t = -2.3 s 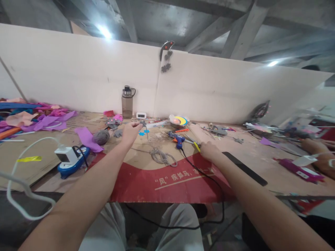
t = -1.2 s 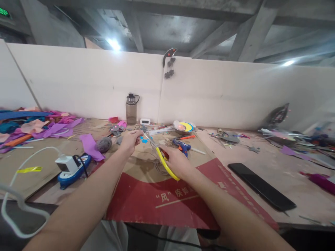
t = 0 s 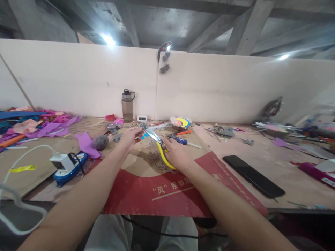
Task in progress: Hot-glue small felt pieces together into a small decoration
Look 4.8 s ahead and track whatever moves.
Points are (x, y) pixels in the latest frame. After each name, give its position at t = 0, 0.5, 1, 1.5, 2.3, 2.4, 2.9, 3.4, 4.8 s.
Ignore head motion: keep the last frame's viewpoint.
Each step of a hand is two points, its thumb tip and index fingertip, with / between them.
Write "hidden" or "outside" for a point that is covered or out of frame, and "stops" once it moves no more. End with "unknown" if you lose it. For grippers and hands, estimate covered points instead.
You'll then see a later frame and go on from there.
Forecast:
scissors with yellow and red handles: (160, 143) (161, 144) (160, 144) (160, 144) (160, 144) (160, 144) (159, 149) (156, 153) (160, 155)
small grey felt flower: (144, 128) (144, 130) (145, 131) (144, 131) (145, 131) (145, 131) (138, 127) (150, 131) (158, 138)
left hand: (143, 128)/(142, 129) (143, 131)/(143, 131) (143, 132)/(144, 133) (143, 131)/(143, 132) (143, 131)/(144, 133) (143, 130)/(143, 133) (139, 128)/(135, 129) (150, 132)/(149, 131) (158, 139)/(155, 141)
right hand: (165, 148)/(161, 139) (167, 149)/(162, 140) (166, 150)/(162, 141) (166, 151)/(162, 141) (167, 151)/(162, 142) (167, 151)/(163, 143) (162, 153)/(163, 147) (159, 146)/(159, 144) (166, 139)/(165, 142)

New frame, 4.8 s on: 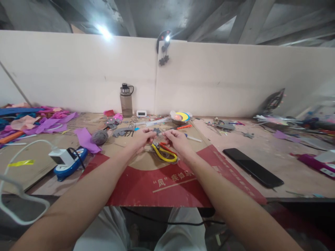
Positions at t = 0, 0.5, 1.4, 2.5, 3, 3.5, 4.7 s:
small grey felt flower: (158, 132) (153, 130) (163, 133) (165, 136) (144, 121) (149, 129) (152, 130)
left hand: (158, 133)/(154, 135) (154, 130)/(152, 133) (163, 135)/(163, 137) (164, 135)/(162, 140) (146, 122)/(143, 123) (150, 130)/(147, 132) (152, 131)/(148, 133)
right hand: (166, 132)/(165, 135) (173, 126)/(172, 127) (167, 134)/(167, 136) (167, 133)/(168, 137) (172, 133)/(170, 134) (171, 152)/(165, 148) unknown

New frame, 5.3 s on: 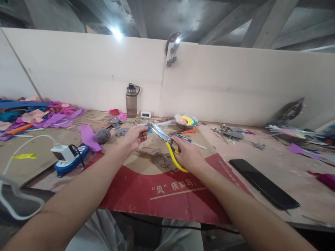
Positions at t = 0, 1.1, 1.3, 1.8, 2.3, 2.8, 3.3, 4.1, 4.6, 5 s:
right hand: (174, 148)/(171, 138) (175, 147)/(171, 138) (175, 148)/(171, 139) (176, 149)/(173, 139) (176, 149)/(173, 141) (175, 149)/(171, 140) (176, 151)/(172, 145) (175, 150)/(173, 143) (176, 150)/(173, 146) (175, 150)/(172, 141)

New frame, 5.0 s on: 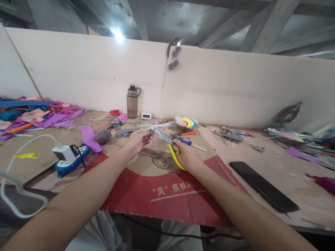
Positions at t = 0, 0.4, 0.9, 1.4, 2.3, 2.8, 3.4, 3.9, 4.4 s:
scissors with yellow and red handles: (171, 144) (172, 143) (172, 143) (170, 144) (172, 144) (172, 144) (168, 153) (172, 141) (171, 142)
right hand: (176, 151)/(172, 142) (176, 151)/(174, 142) (175, 150)/(174, 142) (177, 150)/(174, 142) (177, 150)/(173, 141) (176, 150)/(175, 142) (169, 157)/(169, 147) (172, 147)/(173, 136) (173, 149)/(173, 138)

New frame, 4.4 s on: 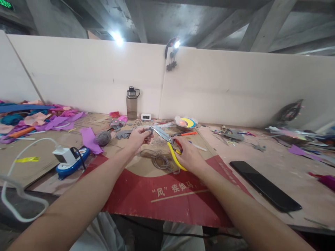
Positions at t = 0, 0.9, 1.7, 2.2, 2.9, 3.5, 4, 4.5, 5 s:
left hand: (153, 131)/(151, 132) (155, 133)/(154, 131) (149, 131)/(146, 132) (153, 132)/(149, 134) (150, 133)/(147, 136) (150, 134)/(146, 135) (150, 135)/(145, 137) stops

